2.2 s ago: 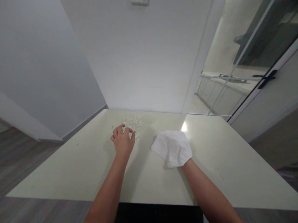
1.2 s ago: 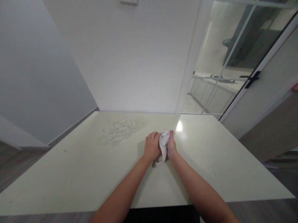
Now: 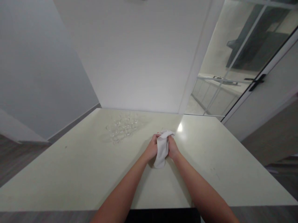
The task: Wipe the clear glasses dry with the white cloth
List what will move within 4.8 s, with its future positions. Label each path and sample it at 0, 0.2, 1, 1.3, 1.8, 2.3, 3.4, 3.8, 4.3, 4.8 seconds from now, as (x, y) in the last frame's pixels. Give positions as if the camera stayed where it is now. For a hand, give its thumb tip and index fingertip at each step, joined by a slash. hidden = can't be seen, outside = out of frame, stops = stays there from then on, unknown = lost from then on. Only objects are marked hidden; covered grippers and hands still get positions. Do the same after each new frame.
white cloth: (162, 149) (167, 145) (166, 151) (166, 152) (170, 150) (170, 150) (166, 152) stops
clear stemmed glass: (160, 143) (162, 141) (162, 145) (164, 139) (164, 148) (165, 146) (163, 144) (162, 146) (162, 147) (160, 139)
left hand: (165, 140)/(162, 137) (168, 145)/(165, 141) (164, 138)/(167, 145) (166, 144)/(164, 144) (167, 140)/(168, 151) (166, 139)/(168, 148) (166, 141)/(164, 146) (164, 138)/(163, 146) (165, 142)/(164, 149) (164, 144)/(158, 139)
right hand: (167, 133)/(162, 134) (176, 132)/(165, 134) (169, 135)/(161, 135) (172, 131)/(163, 134) (171, 133)/(166, 139) (170, 134)/(167, 137) (170, 133)/(167, 135) (169, 134)/(167, 135) (167, 135)/(167, 135) (169, 133)/(164, 136)

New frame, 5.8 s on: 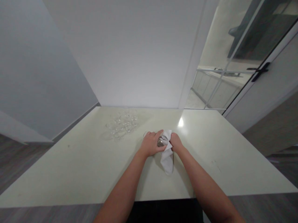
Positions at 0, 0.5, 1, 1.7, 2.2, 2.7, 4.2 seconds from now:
white cloth: (167, 152) (163, 157) (164, 157) (163, 156) (163, 157) hidden (163, 152)
clear stemmed glass: (160, 141) (158, 141) (158, 139) (157, 138) (156, 140) (158, 141) (157, 134)
left hand: (167, 145)/(163, 132) (164, 138)/(159, 139) (165, 139)/(162, 136) (164, 137)/(161, 135) (163, 135)/(159, 138) (166, 140)/(164, 137) (153, 128)/(158, 125)

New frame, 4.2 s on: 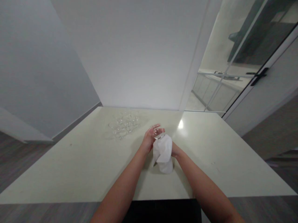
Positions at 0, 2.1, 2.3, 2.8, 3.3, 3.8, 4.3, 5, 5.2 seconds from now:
white cloth: (163, 153) hidden hidden (164, 140) (162, 141) (159, 142) (159, 142) (160, 141) (161, 140)
clear stemmed glass: (158, 134) (152, 130) (151, 130) (155, 134) (156, 134) (150, 131) (151, 131) stops
left hand: (154, 129)/(159, 126) (149, 125)/(149, 126) (151, 126)/(149, 125) (162, 133)/(152, 125) (163, 134)/(154, 125) (148, 126)/(145, 124) (154, 127)/(149, 123) (151, 126)/(150, 124) (153, 127)/(152, 125)

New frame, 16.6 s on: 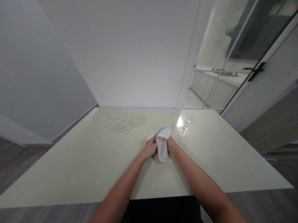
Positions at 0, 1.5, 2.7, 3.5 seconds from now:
clear stemmed glass: (158, 142) (159, 140) (157, 135) (157, 135)
left hand: (162, 141)/(163, 145) (164, 140)/(162, 143) (158, 135)/(153, 131) (155, 133)/(156, 129)
right hand: (161, 132)/(158, 135) (164, 130)/(164, 131) (157, 137)/(155, 137) (153, 142)/(150, 141)

